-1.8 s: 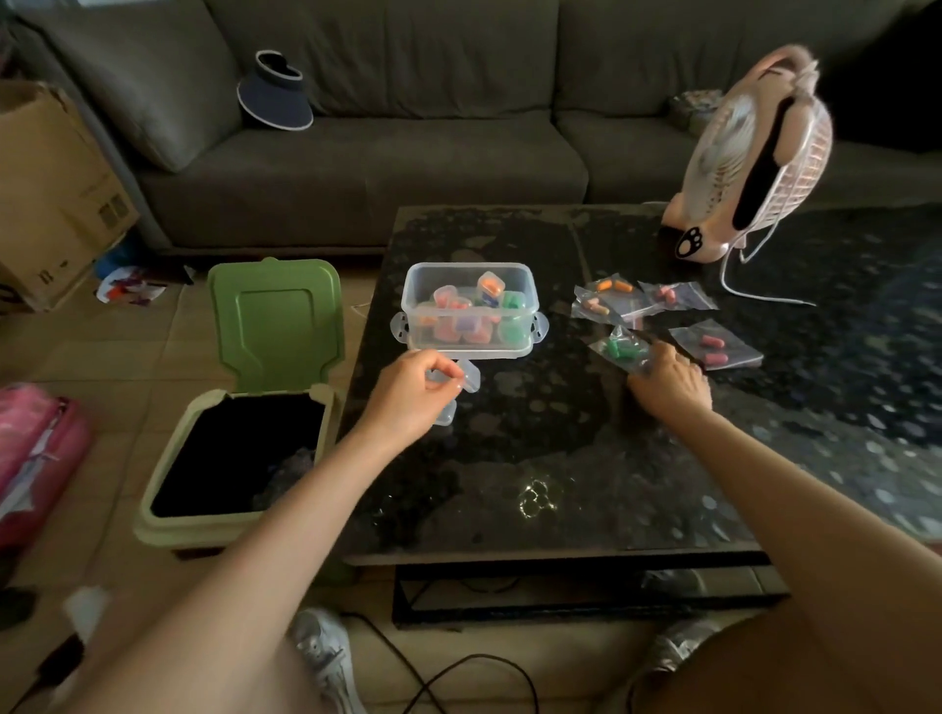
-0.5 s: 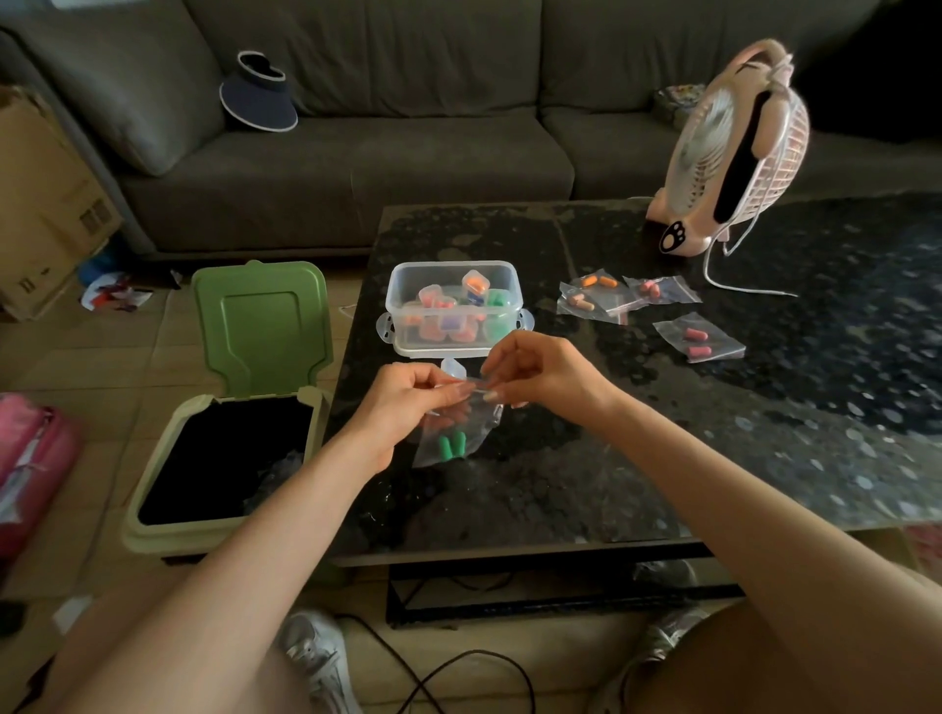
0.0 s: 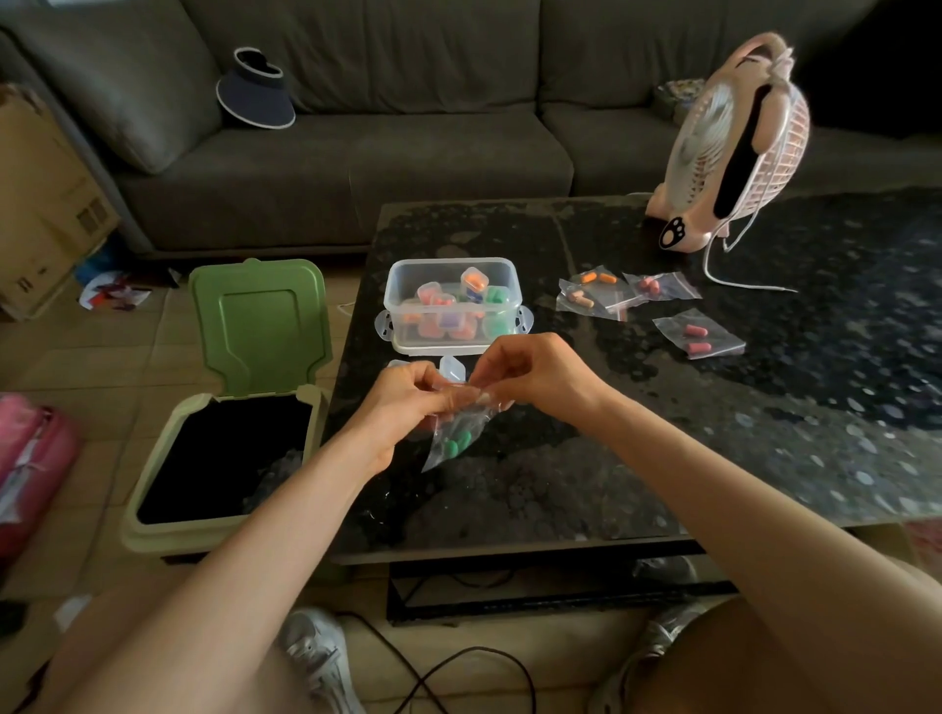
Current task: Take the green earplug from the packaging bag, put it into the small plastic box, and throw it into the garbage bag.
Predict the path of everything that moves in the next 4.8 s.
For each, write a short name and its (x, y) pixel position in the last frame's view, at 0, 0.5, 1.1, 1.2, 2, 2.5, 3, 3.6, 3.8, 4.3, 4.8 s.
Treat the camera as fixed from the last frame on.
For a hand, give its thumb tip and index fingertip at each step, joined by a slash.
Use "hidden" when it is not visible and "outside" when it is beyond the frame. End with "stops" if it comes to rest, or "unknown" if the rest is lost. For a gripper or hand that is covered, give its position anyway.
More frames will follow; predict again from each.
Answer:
clear zip bag for green earplugs: (458, 430) (461, 423) (470, 412) (469, 412) (484, 433) (491, 402) (513, 413) (511, 410) (512, 415) (513, 401) (516, 376)
green earplug: (452, 446) (454, 441) (463, 435) (463, 437) (480, 461) (490, 429) (525, 423) (517, 418) (522, 421) (496, 427) (504, 451)
green earplug: (464, 439) (462, 430) (472, 425) (472, 428) (488, 445) (503, 415) (524, 410) (525, 410) (531, 415) (495, 417) (499, 426)
left hand: (486, 390)/(457, 395) (480, 391)/(448, 394) (470, 373)/(444, 384) (475, 375)/(464, 371) (475, 401)/(474, 393) (458, 367)/(459, 376) (471, 391)/(474, 404) (473, 410)/(481, 419) (475, 410)/(483, 420) (478, 413)/(488, 431) (482, 385)/(493, 402)
right hand: (481, 401)/(478, 385) (485, 386)/(487, 383) (493, 369)/(498, 367) (494, 374)/(497, 374) (496, 359)/(493, 389) (528, 417)/(517, 399) (568, 412)/(531, 392) (556, 396)/(536, 384) (545, 415)/(526, 399) (542, 378)/(546, 373) (548, 351)/(553, 348)

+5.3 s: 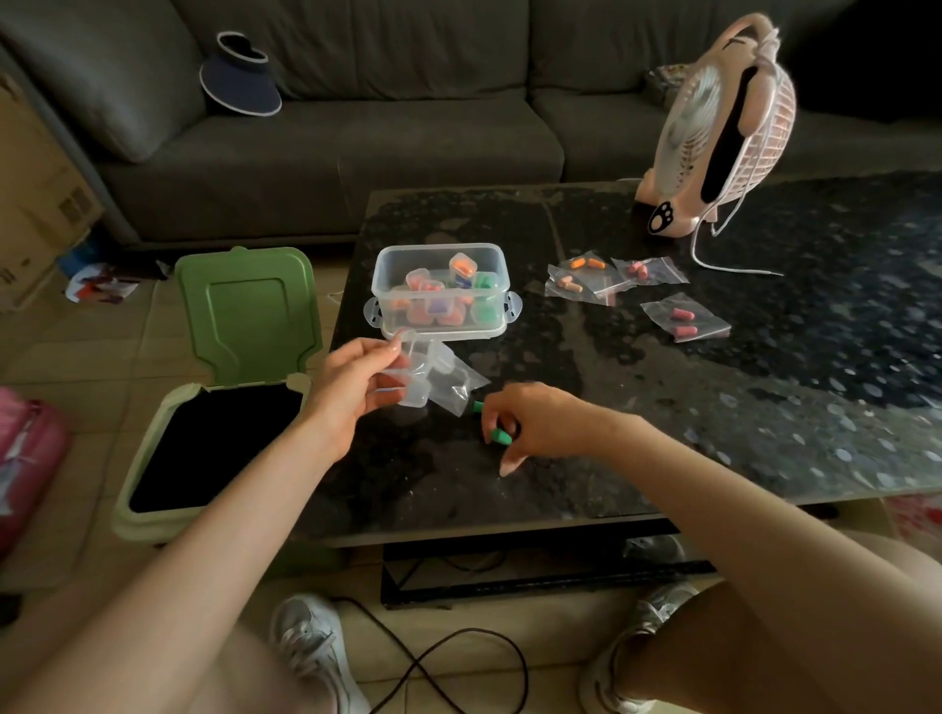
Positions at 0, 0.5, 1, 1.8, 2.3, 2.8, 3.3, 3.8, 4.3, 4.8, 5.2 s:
clear zip bag for green earplugs: (445, 374) (404, 449) (411, 456) stops
green earplug: (500, 437) (483, 405) (481, 395) hidden hidden (482, 357) (457, 375) (465, 377) (471, 368) (470, 352) (457, 269)
green earplug: (478, 406) (495, 398) (495, 380) hidden hidden (509, 350) (474, 361) (463, 343) (466, 356) (469, 341) (457, 261)
small clear plastic box for green earplugs: (440, 358) (440, 358) (440, 358) (458, 376) (465, 395) (463, 374) (446, 367) (458, 370) (466, 361) (470, 344) (457, 266)
left hand: (402, 343)/(404, 353) (391, 413)/(378, 380) (426, 380)/(414, 364) (467, 385)/(466, 341) (478, 416)/(471, 380) (479, 394)/(459, 358) (459, 389)/(435, 347) (454, 383)/(432, 346) (465, 377)/(442, 341) (441, 360)/(417, 328) (424, 401)/(424, 360)
right hand: (499, 471)/(490, 437) (476, 419)/(480, 395) (480, 400)/(483, 382) (485, 385)/(479, 375) (483, 392)/(485, 381) (479, 365)/(483, 353) (457, 383)/(455, 363) (471, 345)/(471, 335) (476, 315)/(476, 324) (462, 342)/(466, 323) (463, 279)/(473, 259)

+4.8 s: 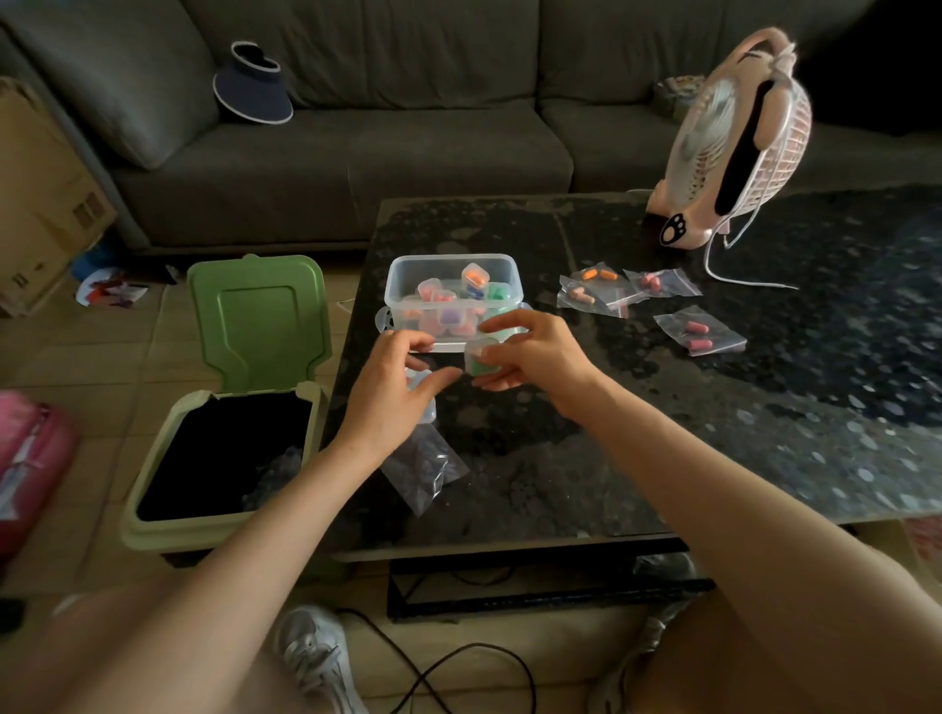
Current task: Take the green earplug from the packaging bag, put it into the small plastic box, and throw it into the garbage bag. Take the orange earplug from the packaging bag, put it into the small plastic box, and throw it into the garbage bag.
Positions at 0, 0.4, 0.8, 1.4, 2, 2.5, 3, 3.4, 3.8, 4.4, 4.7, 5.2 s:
clear zip bag for green earplugs: (424, 470) (424, 470) (412, 482) (266, 399) hidden hidden hidden hidden hidden hidden hidden hidden
green earplug: (483, 364) (471, 280) (449, 285) stops
green earplug: (483, 353) (471, 273) (451, 281) stops
small clear plastic box for green earplugs: (483, 356) (471, 277) (449, 284) stops
clear zip bag for pale orange earplugs: (587, 299) (587, 299) (587, 299) (587, 299) (587, 299) (581, 296) (590, 286) (548, 376) (551, 380) (551, 380) (551, 380) (536, 396)
pale orange earplug: (577, 291) (577, 291) (577, 291) (577, 291) (577, 291) (576, 292) (555, 330) (535, 367) (529, 371) hidden hidden hidden
pale orange earplug: (586, 299) (586, 299) (586, 299) (586, 299) (586, 299) (585, 298) (566, 338) (548, 376) (543, 380) (543, 380) hidden hidden
zip bag with bright orange earplugs: (599, 278) (599, 278) (599, 278) (599, 278) (599, 278) (596, 274) (595, 271) (557, 339) stops
zip bag with pink earplugs: (699, 333) (699, 333) (699, 333) (699, 333) (699, 333) (699, 333) (699, 333) (699, 333) (693, 337) (665, 372) (656, 400) (656, 400)
zip bag with coral-pink earplugs: (661, 283) (661, 283) (661, 283) (661, 283) (661, 283) (661, 283) (661, 283) (661, 283) (661, 283) (616, 310) (604, 318) (559, 344)
left hand: (455, 372)/(431, 339) (438, 413)/(438, 372) (439, 456)/(434, 448) (244, 380)/(237, 383) (304, 353)/(291, 337) (485, 367)/(484, 355) (479, 354)/(480, 345) (476, 355)/(475, 348) (485, 363)/(487, 354) (546, 406)/(556, 397) (543, 412)/(553, 371) (530, 399)/(520, 383)
right hand: (477, 355)/(480, 335) (477, 291)/(487, 270) (467, 317)/(459, 307) (456, 368)/(449, 367) (479, 364)/(471, 358) (578, 315)/(584, 286) (604, 295)/(600, 293) (574, 350)/(568, 347) (655, 311)/(682, 278) (629, 344)/(625, 336) (623, 313)/(630, 298) (600, 342)/(601, 325)

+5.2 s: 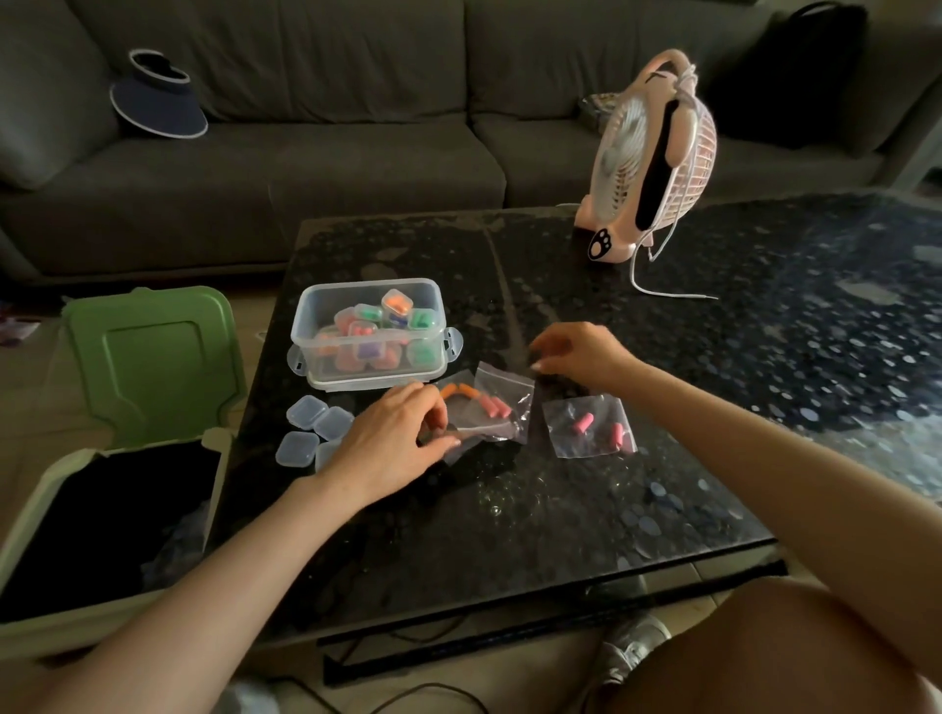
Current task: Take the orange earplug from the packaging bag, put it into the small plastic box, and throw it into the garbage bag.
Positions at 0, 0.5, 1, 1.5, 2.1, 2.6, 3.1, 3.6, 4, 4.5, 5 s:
clear zip bag for pale orange earplugs: (465, 433) (463, 424) (424, 456) (377, 511) (359, 521) (385, 520) (362, 528) (355, 539) (356, 535) (381, 515) (385, 482)
pale orange earplug: hidden hidden (409, 442) (383, 519) (373, 521) (401, 519) (370, 529) (370, 531) (384, 524) (418, 499) (407, 452)
pale orange earplug: hidden hidden (421, 464) (406, 525) (384, 526) (414, 516) (383, 524) (387, 531) (396, 540) (430, 476) (426, 446)
zip bag with pink earplugs: (589, 427) (553, 408) (539, 418) (508, 440) stops
left hand: (457, 438)/(445, 422) (446, 436)/(438, 433) (395, 438)/(389, 442) (398, 453)/(409, 448) (411, 459)/(358, 468) (411, 458)/(408, 458) (413, 457)/(358, 466) (394, 466)/(393, 467) (394, 474)/(386, 475) (381, 439)/(364, 463) (365, 454)/(371, 462)
right hand: (530, 367)/(531, 349) (539, 406)/(555, 389) (464, 424)/(467, 425) (418, 462)/(418, 442) (407, 474)/(397, 451) (422, 454)/(421, 448) (417, 463)/(410, 451) (419, 480)/(401, 462) (432, 475)/(421, 467) (418, 488)/(418, 446) (449, 465)/(428, 440)

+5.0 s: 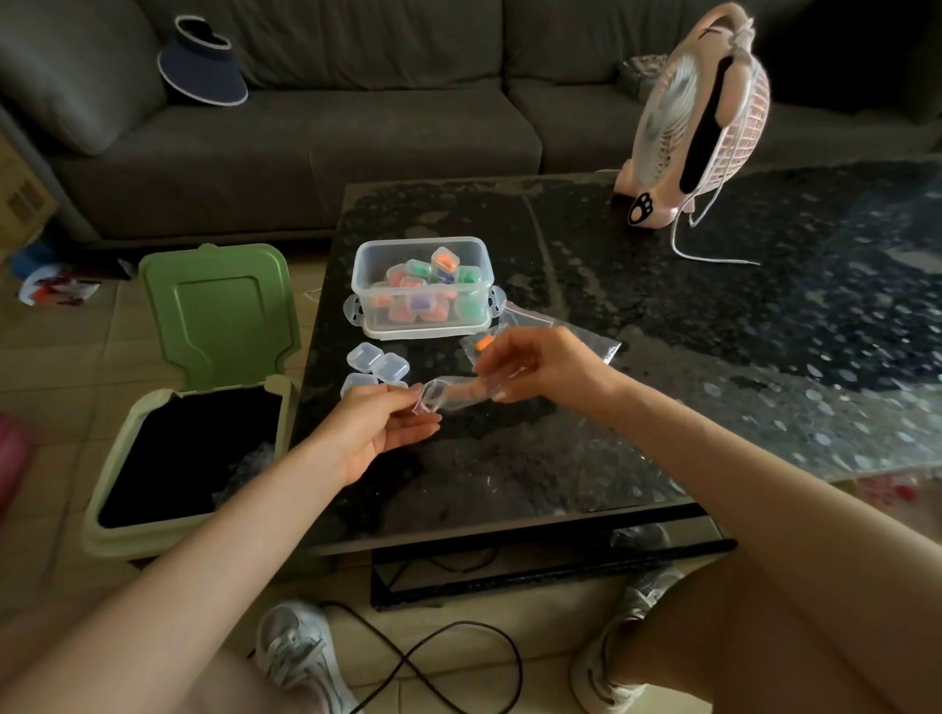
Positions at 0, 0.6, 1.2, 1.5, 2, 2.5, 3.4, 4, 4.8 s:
clear zip bag for pale orange earplugs: (464, 392) (457, 390) (507, 380) stops
pale orange earplug: (459, 392) (431, 422) (427, 419) (427, 419) (434, 422) (442, 424) (452, 414) (433, 402) (438, 400)
pale orange earplug: (477, 387) (439, 431) (437, 427) (437, 427) hidden hidden hidden (450, 397) (435, 389)
small clear plastic box for pale orange earplugs: hidden (393, 393) (393, 394) (395, 403) (396, 416) (400, 421) (408, 421) (420, 395) (431, 394)
left hand: (422, 391)/(428, 398) (429, 403)/(435, 411) (405, 402)/(401, 365) (399, 417)/(412, 379) (424, 437)/(407, 397) (417, 442)/(404, 400) (427, 443)/(412, 403) (438, 424)/(414, 383) (435, 412)/(410, 374)
right hand: (500, 402)/(482, 378) (490, 373)/(493, 366) (524, 350)/(524, 313) (477, 355)/(457, 339) (431, 439)/(421, 420) (441, 432)/(429, 416) (451, 421)/(437, 405) (422, 412)/(427, 389) (431, 391)/(442, 381)

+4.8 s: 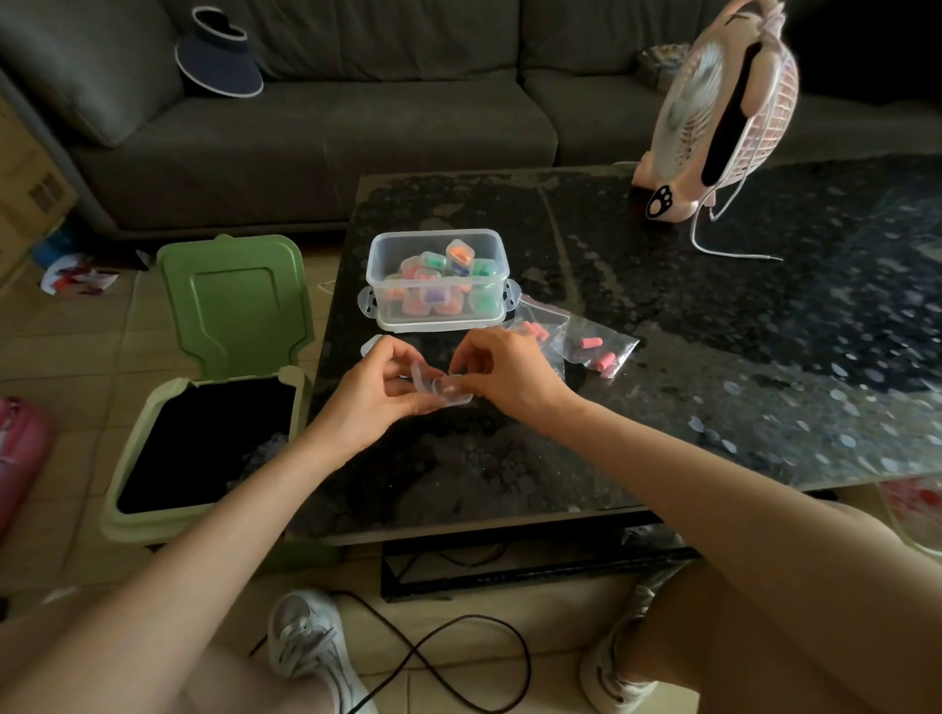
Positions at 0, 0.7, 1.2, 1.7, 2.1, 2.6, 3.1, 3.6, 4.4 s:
clear zip bag for pale orange earplugs: (526, 374) (526, 374) (526, 374) (526, 374) (539, 343) (246, 334) hidden hidden hidden
pale orange earplug: (452, 393) (435, 387) (472, 314) (455, 269) stops
pale orange earplug: (449, 383) (435, 379) (472, 306) (456, 264) stops
small clear plastic box for pale orange earplugs: (445, 387) (434, 383) (472, 309) (455, 267) stops
zip bag with bright orange earplugs: (503, 341) (503, 341) (503, 341) (503, 341) (503, 341) (514, 347) (508, 339) (476, 394) (463, 403)
left hand: (450, 405)/(424, 367) (450, 409)/(438, 369) (452, 366)/(443, 346) (514, 400)/(512, 352) (511, 362)/(508, 355) (197, 336)/(200, 342) (228, 393)/(209, 395) (469, 368)/(456, 334) (477, 364)/(458, 347)
right hand: (446, 384)/(456, 374) (437, 355)/(447, 361) (465, 302)/(481, 291) (502, 277)/(501, 269) (535, 314)/(527, 306) (517, 395)/(498, 351) (515, 346)/(507, 344) (478, 380)/(465, 359) (479, 372)/(476, 345)

